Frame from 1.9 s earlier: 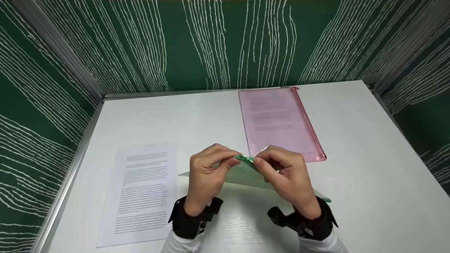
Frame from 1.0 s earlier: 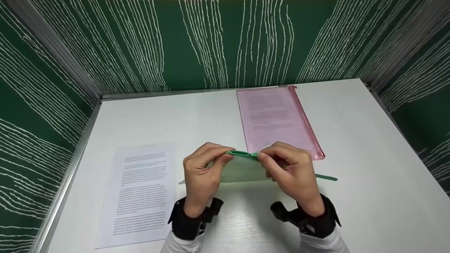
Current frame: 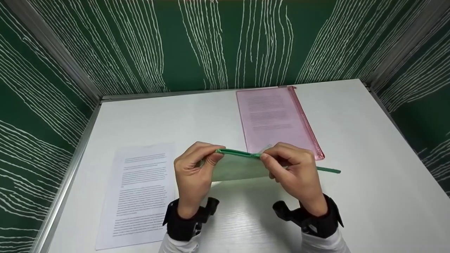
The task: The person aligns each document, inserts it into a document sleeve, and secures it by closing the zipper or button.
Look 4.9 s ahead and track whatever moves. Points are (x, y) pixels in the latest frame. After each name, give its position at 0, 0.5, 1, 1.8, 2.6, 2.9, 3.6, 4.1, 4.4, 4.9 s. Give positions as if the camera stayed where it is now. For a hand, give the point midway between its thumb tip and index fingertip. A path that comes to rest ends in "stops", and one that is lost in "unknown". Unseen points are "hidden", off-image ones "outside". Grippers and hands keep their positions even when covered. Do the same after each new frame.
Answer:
green mesh zipper sleeve: (250, 167) (249, 165) (249, 166) (250, 165) (248, 164) (247, 163) (245, 163) (243, 163) stops
left hand: (234, 150) (229, 148) (225, 148) (220, 145) (212, 142) (210, 141) (207, 141) (202, 140) unknown
right hand: (272, 158) (274, 157) (277, 157) (281, 156) (284, 154) (286, 154) (285, 154) (288, 153) (290, 152) (294, 152)

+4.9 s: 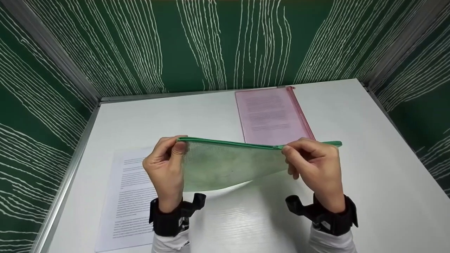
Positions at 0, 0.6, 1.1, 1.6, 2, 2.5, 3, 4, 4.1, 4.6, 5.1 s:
green mesh zipper sleeve: (240, 162) (239, 163) (237, 163) (236, 163) (234, 162) (233, 162) (230, 162) stops
left hand: (195, 138) (191, 138) (185, 138) (183, 137) (180, 138) (178, 137) (175, 137) (170, 137) stops
right hand: (294, 151) (296, 150) (301, 149) (303, 148) (305, 148) (307, 147) (310, 146) (317, 145) (318, 144) (321, 144) (325, 144)

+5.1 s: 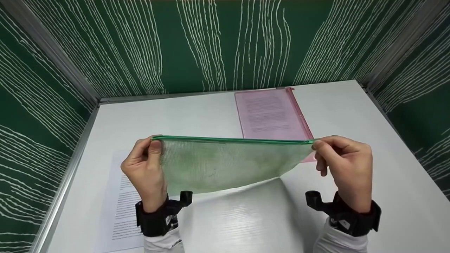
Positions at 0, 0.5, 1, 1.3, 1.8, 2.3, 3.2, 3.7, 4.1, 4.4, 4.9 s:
green mesh zipper sleeve: (227, 162) (226, 162) (227, 162) (226, 162) (225, 162) (226, 163) (237, 169) (235, 175) (233, 175) (236, 162) (244, 135)
left hand: (169, 137) (167, 137) (167, 138) (165, 137) (165, 137) (165, 138) (181, 137) (198, 139) (199, 136) (189, 132) (175, 125)
right hand: (325, 143) (331, 143) (333, 142) (336, 141) (338, 141) (341, 142) (338, 132) (261, 165) (264, 168) (274, 160) (296, 143)

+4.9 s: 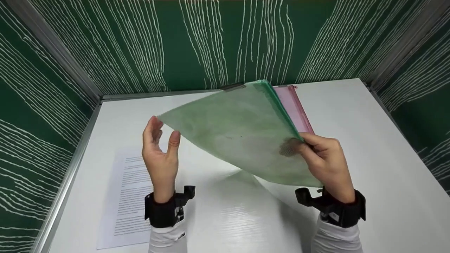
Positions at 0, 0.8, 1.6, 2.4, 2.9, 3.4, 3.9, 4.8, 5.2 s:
green mesh zipper sleeve: (246, 134) (254, 112) (238, 113) (226, 140) (220, 148) (216, 143) stops
left hand: (176, 123) (219, 137) (207, 134) (199, 131) (195, 136) (191, 140) (184, 148) (138, 179) (134, 182)
right hand: (298, 142) (303, 122) (291, 124) (275, 124) (264, 132) (262, 141) (262, 143) (204, 162) (190, 173)

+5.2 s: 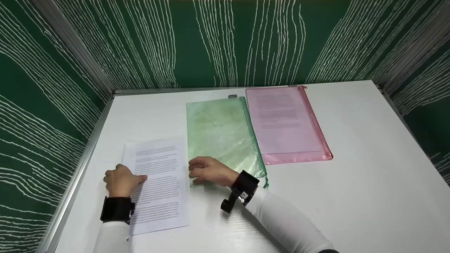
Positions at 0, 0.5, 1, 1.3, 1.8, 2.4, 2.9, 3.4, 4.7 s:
white printed document: (155, 183) (157, 181) (172, 160) (202, 150) (257, 118) (260, 126) (265, 126) (300, 111) (312, 106)
left hand: (144, 174) (134, 162) (149, 148) (176, 137) (224, 135) (230, 139) (229, 142) (244, 153) (255, 165)
right hand: (198, 168) (199, 170) (209, 161) (238, 148) (287, 125) (297, 131) (303, 133) (334, 123) (340, 125)

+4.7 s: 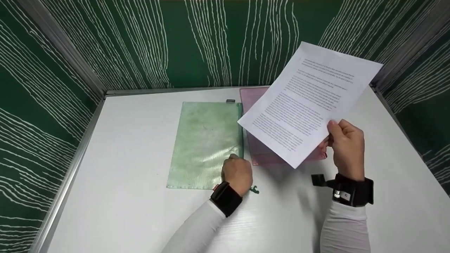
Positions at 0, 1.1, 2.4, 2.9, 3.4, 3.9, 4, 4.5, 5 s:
green mesh zipper sleeve: (209, 144) (193, 134) (203, 140) (203, 137) (201, 140) (201, 141) (201, 141) (204, 139) (207, 137)
white printed document: (306, 105) (289, 129) (272, 138) (261, 135) (255, 138) (248, 138) (246, 138) (239, 139) (233, 138)
left hand: (250, 166) (201, 152) (214, 157) (216, 161) (214, 167) (222, 163) (224, 163) (226, 161) (230, 161)
right hand: (335, 124) (327, 125) (309, 133) (300, 131) (298, 130) (289, 131) (287, 131) (278, 134) (271, 136)

